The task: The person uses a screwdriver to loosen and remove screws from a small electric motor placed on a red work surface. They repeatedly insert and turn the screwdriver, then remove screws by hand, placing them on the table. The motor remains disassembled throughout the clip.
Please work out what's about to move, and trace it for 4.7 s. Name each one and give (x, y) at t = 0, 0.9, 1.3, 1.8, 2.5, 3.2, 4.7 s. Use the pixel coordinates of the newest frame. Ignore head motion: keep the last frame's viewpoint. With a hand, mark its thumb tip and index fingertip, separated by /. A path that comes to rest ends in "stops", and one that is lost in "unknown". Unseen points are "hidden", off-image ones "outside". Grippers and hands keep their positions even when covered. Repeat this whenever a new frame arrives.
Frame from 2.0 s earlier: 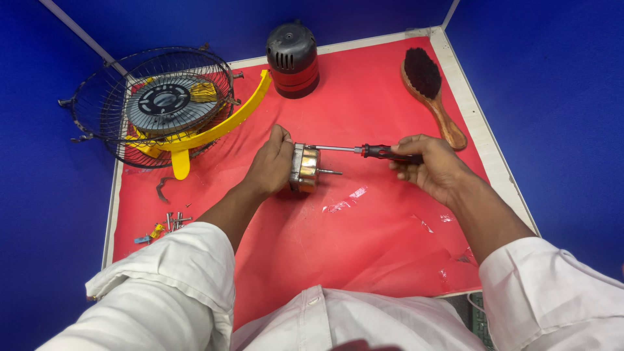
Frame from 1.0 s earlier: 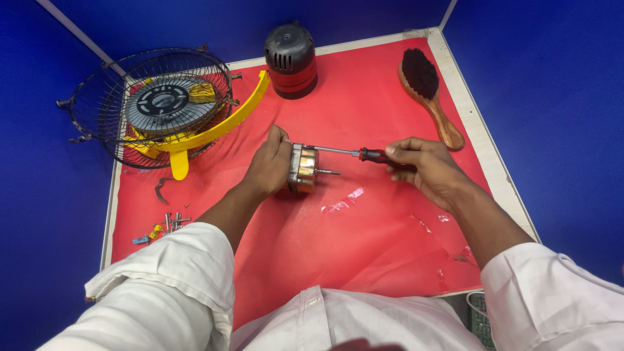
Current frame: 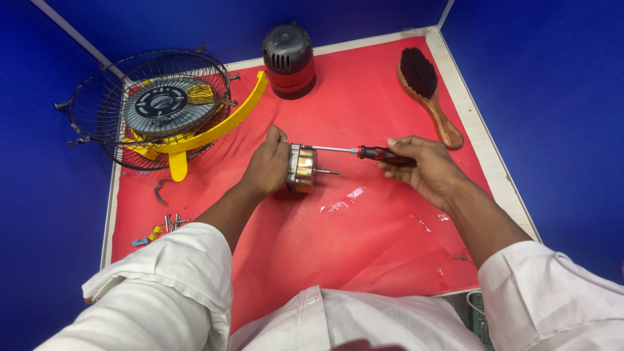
right hand: (395, 141)/(389, 148) (394, 156)/(399, 142) (396, 152)/(401, 137) (399, 157)/(403, 139) (396, 136)/(392, 144) (397, 140)/(393, 143) (397, 129)/(391, 142)

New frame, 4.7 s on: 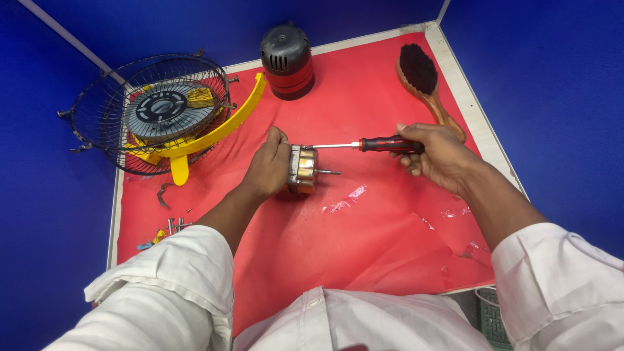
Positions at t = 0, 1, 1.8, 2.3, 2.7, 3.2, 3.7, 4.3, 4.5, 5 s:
right hand: (396, 127)/(390, 140) (396, 142)/(393, 142) (396, 150)/(397, 136) (396, 147)/(393, 132) (400, 154)/(393, 135) (398, 153)/(394, 133) (389, 153)/(387, 140) (391, 140)/(390, 139) (395, 137)/(388, 146) (393, 133)/(389, 141)

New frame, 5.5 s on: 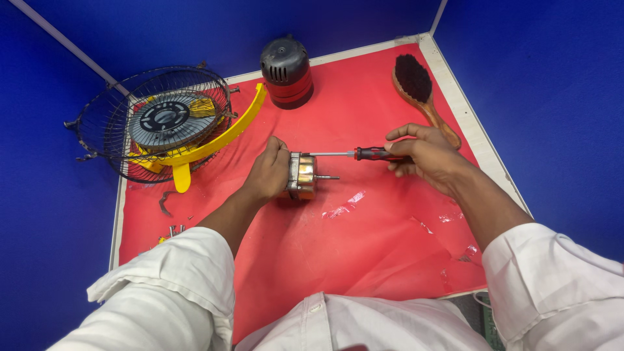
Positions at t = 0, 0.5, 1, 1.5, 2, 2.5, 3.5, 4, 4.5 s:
black and red screwdriver: (364, 153) (371, 162) (379, 159) stops
right hand: (390, 147)/(388, 142) (389, 177)/(386, 161) (390, 180)/(398, 164) (314, 159)/(316, 155) (304, 156)/(309, 159) (306, 155)/(312, 164) (303, 152)/(308, 154) (305, 153)/(311, 156) (314, 151)/(318, 155)

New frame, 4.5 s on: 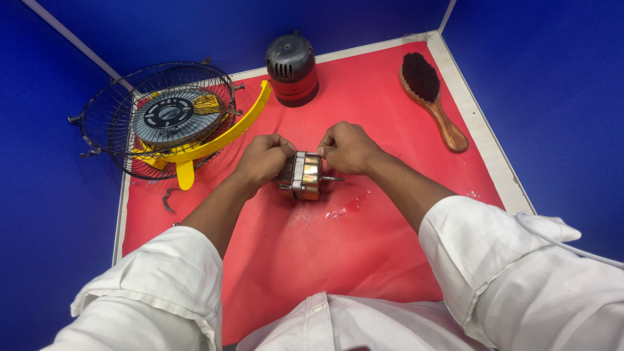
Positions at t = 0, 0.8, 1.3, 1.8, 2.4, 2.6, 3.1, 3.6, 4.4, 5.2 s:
small metal electric motor: (300, 175) (299, 172) (299, 172) (299, 172) (299, 172) (299, 172) (299, 172) (286, 185) (286, 184) (303, 177)
long silver screw: (316, 154) (320, 142) (314, 127) (308, 123) (301, 127) (300, 129) (277, 138) (238, 181) (194, 228) (199, 226)
left hand: (290, 149)/(295, 153) (289, 139)/(292, 130) (281, 128)/(284, 125) (291, 128)/(293, 125) (296, 133)/(296, 129) (295, 133)/(296, 129) (271, 140)/(276, 135) (230, 182)/(229, 176) (189, 219)/(184, 214) (297, 211)/(277, 154)
right hand: (322, 150)/(326, 154) (331, 141)/(327, 145) (323, 129)/(317, 133) (315, 131)/(308, 132) (304, 135)/(302, 137) (304, 139)/(306, 134) (302, 143)/(303, 136) (283, 164)/(279, 143) (284, 178)/(283, 161) (307, 201)/(303, 154)

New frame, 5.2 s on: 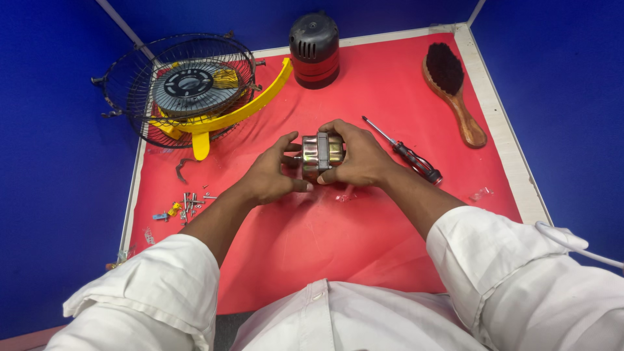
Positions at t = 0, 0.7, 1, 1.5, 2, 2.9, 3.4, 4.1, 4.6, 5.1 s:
small metal electric motor: (322, 157) (326, 141) (324, 132) (322, 144) (323, 142) (327, 152) (329, 153) (330, 152) (330, 154) (328, 158)
black and red screwdriver: (401, 149) (401, 149) (401, 149) (401, 149) (403, 147) (386, 152) (390, 156) (393, 155) (394, 150) (392, 158)
left hand: (311, 191)/(295, 132) (314, 163)/(312, 144) (312, 138)/(310, 132) (313, 135)/(313, 151) (319, 127)/(319, 113) (332, 132)/(321, 125) (325, 132)/(318, 129) (324, 131)/(318, 130) (330, 131)/(319, 134) (331, 139)/(322, 132)
right hand: (323, 182)/(323, 134) (332, 153)/(352, 127) (339, 134)/(346, 123) (338, 137)/(344, 140) (385, 138)/(396, 122) (396, 153)/(389, 155) (406, 157)/(399, 156) (408, 159)/(402, 158) (408, 160)/(406, 148) (410, 162)/(397, 160)

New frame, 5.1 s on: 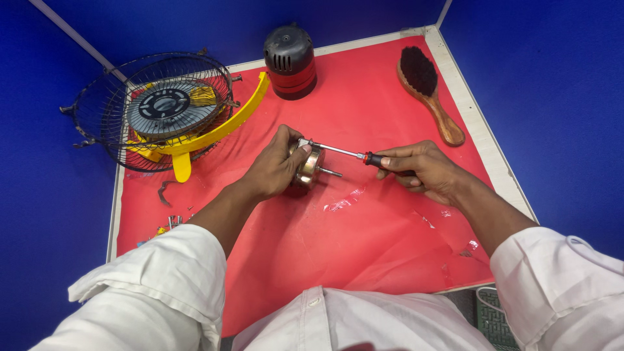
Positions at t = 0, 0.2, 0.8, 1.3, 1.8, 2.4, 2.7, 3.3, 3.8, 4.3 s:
black and red screwdriver: (371, 159) (370, 158) (370, 152) (371, 147) (371, 146) stops
right hand: (386, 162)/(373, 161) (382, 165)/(372, 157) (391, 164)/(389, 150) (401, 145)/(403, 147) (402, 148)/(407, 141) (402, 154)/(406, 136) (398, 145)/(399, 142) (399, 148)/(404, 132) (399, 144)/(401, 130) (396, 154)/(398, 131)

